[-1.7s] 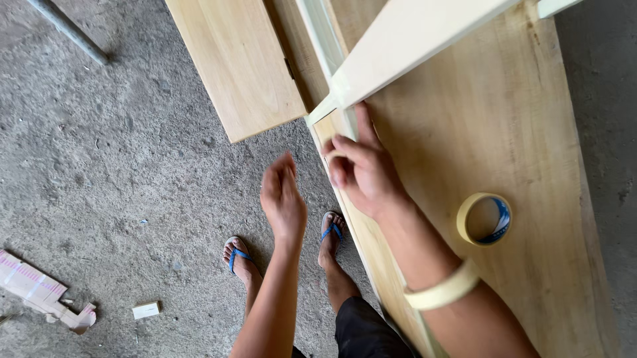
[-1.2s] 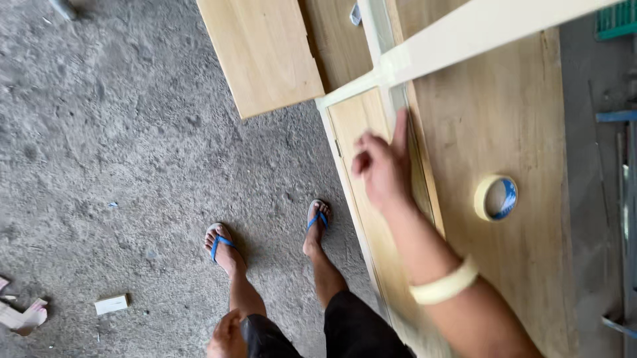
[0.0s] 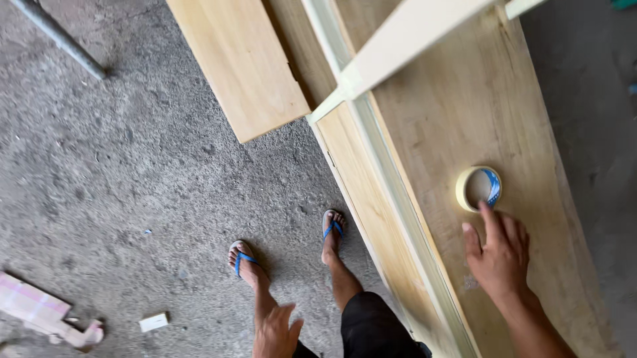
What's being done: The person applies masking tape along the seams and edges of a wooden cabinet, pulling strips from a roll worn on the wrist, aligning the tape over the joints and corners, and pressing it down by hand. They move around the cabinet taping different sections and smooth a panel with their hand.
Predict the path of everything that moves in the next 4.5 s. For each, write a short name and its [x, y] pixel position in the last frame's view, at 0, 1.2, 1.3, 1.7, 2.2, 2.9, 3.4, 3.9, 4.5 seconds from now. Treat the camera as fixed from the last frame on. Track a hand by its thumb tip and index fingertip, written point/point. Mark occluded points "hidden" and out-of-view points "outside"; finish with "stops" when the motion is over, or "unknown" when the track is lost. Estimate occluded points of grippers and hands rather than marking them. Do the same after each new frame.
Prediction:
masking tape roll with blue core: [479, 189] [381, 210] [383, 211] [380, 218] [415, 210] [449, 167] [424, 160] [430, 170] [486, 143]
strip of masking tape: hidden hidden hidden hidden hidden [395, 184] [372, 180] [389, 191] [344, 154]
left hand: [300, 308]/[292, 298] [370, 242]/[364, 211] [366, 241]/[365, 219] [350, 236]/[347, 221] [368, 232]/[362, 207] [374, 187]/[358, 172] [342, 187]/[308, 164] [390, 196]/[385, 184] [345, 168]/[342, 154]
right hand: [465, 226]/[481, 202] [373, 246]/[368, 221] [371, 248]/[365, 222] [362, 254]/[355, 227] [388, 246]/[391, 233] [416, 188]/[428, 193] [408, 192]/[413, 192] [408, 199]/[410, 192] [450, 172]/[460, 153]

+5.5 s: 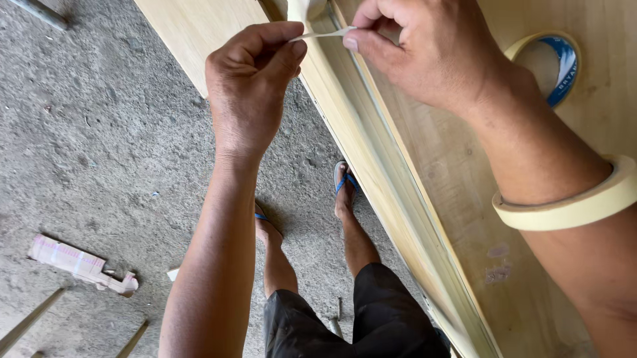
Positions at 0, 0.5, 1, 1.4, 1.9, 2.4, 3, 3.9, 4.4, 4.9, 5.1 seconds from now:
masking tape roll with blue core: [542, 70] [542, 70] [542, 70] [542, 70] [542, 70] [542, 70] [542, 70] [542, 70] [542, 70] [542, 65] [378, 132]
strip of masking tape: [323, 34] [335, 17] [332, 10] [330, 5] outside [310, 6] hidden hidden hidden hidden hidden
left hand: [300, 40]/[302, 26] [302, 10]/[296, 30] [296, 24]/[301, 38] [292, 6]/[301, 38] [302, 6]/[308, 12] [319, 45]/[298, 10] [321, 45]/outside outside/[246, 40] [339, 27]/[277, 10] [253, 237]/[255, 225] [237, 263]/[238, 251]
right hand: [352, 37]/[363, 35] [370, 24]/[373, 28] [381, 26]/[391, 37] [371, 15]/[375, 25] outside [362, 19]/[359, 7] [337, 40]/[309, 15] [433, 213]/[437, 196] [450, 198]/[447, 186] [515, 100]/[526, 80] [397, 163]/[398, 151]

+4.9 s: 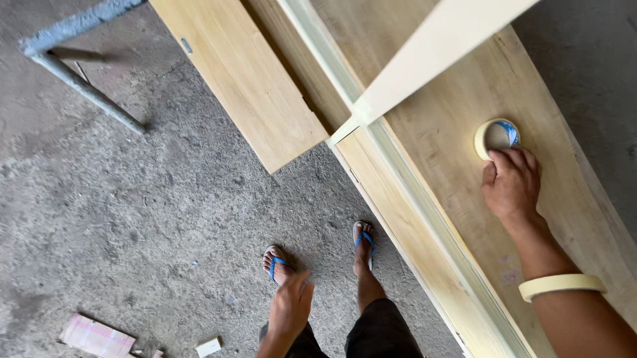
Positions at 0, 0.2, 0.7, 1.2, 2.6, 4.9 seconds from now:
masking tape roll with blue core: [497, 140] [417, 181] [314, 237] [322, 255] [453, 215] [509, 176]
left hand: [308, 281]/[306, 272] [303, 300]/[302, 290] [318, 259]/[317, 234] [313, 261]/[311, 236] [414, 237]/[409, 229] unknown
right hand: [487, 160]/[491, 148] [423, 204]/[421, 197] [330, 262]/[330, 251] [335, 279]/[342, 270] [430, 243]/[431, 235] [405, 129]/[406, 134]

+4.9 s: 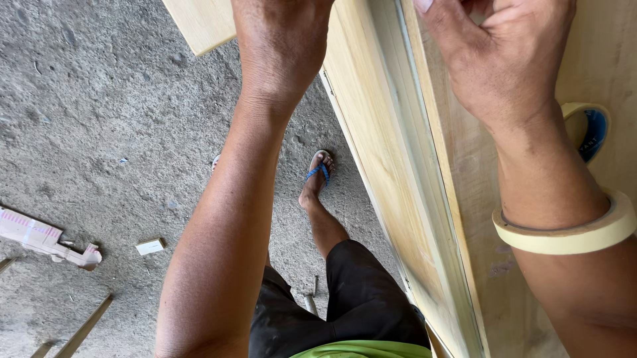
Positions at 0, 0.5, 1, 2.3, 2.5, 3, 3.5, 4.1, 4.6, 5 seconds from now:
masking tape roll with blue core: [583, 132] [583, 132] [583, 132] [583, 132] [583, 132] [583, 132] [583, 132] [300, 181] [196, 224] [200, 220]
right hand: [433, 1]/[432, 14] outside/[429, 3] outside [375, 13]/outside outside [352, 26]/outside [502, 84]/[542, 14] [328, 216]/[324, 185] [254, 252]/[231, 217] [262, 244]/[247, 222]

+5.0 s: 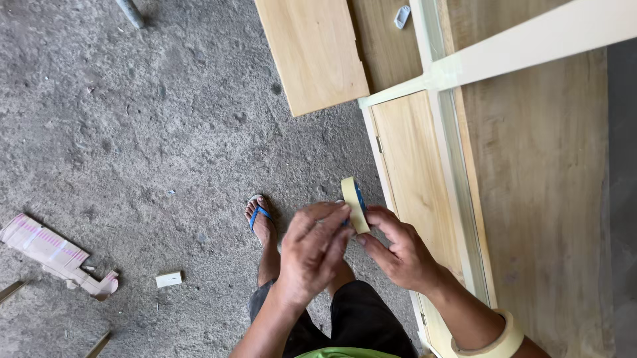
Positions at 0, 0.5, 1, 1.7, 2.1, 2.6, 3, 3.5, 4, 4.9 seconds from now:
masking tape roll with blue core: [354, 206] [382, 208] [397, 215] [429, 215] [435, 160] [475, 134] [462, 136] [472, 127] stops
strip of masking tape: hidden hidden hidden hidden [380, 150] [411, 102] [430, 81] [448, 68] [456, 69] [456, 67]
left hand: [350, 231]/[348, 207] [359, 220]/[357, 204] [374, 224]/[365, 202] [387, 211]/[378, 211] [364, 138]/[360, 135] [387, 69]/[392, 63] [413, 39]/[417, 39] [435, 24]/[436, 22] [448, 25]/[449, 26] [448, 23]/[450, 23]
right hand: [359, 239]/[351, 223] [376, 239]/[369, 221] [382, 239]/[386, 229] [402, 225]/[411, 227] [390, 166]/[401, 180] [423, 137]/[429, 155] [430, 122]/[437, 130] [451, 112]/[455, 121] [459, 113]/[463, 120] [458, 112]/[465, 117]

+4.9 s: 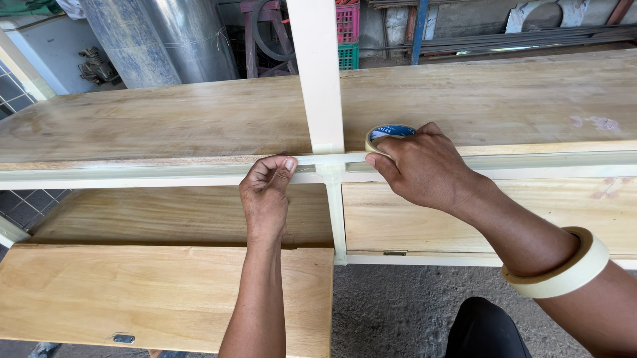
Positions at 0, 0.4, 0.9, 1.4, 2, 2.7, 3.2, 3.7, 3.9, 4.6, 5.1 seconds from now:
masking tape roll with blue core: [392, 143] [404, 142] [401, 172] [410, 191] [481, 108] stops
strip of masking tape: [330, 159] [334, 159] [364, 216] [376, 226] [332, 205] [322, 207] [343, 199] [333, 156] [331, 153] [337, 148] [337, 152]
left hand: [291, 160]/[292, 159] [291, 160]/[291, 159] [342, 238]/[320, 206] [373, 228]/[377, 227] [331, 214]/[333, 205] [325, 204]/[329, 192] [346, 208]/[346, 195] [296, 160]/[300, 155] [297, 157]/[296, 148] [293, 152]/[290, 147] [297, 155]/[295, 153]
right hand: [374, 160]/[381, 159] [380, 162]/[392, 162] [389, 214]/[405, 219] [395, 230]/[407, 238] [410, 169]/[405, 157] [357, 195]/[355, 178] [351, 201]/[358, 199] [376, 155]/[377, 160] [372, 155]/[373, 158] [376, 145]/[377, 152] [378, 149]/[380, 153]

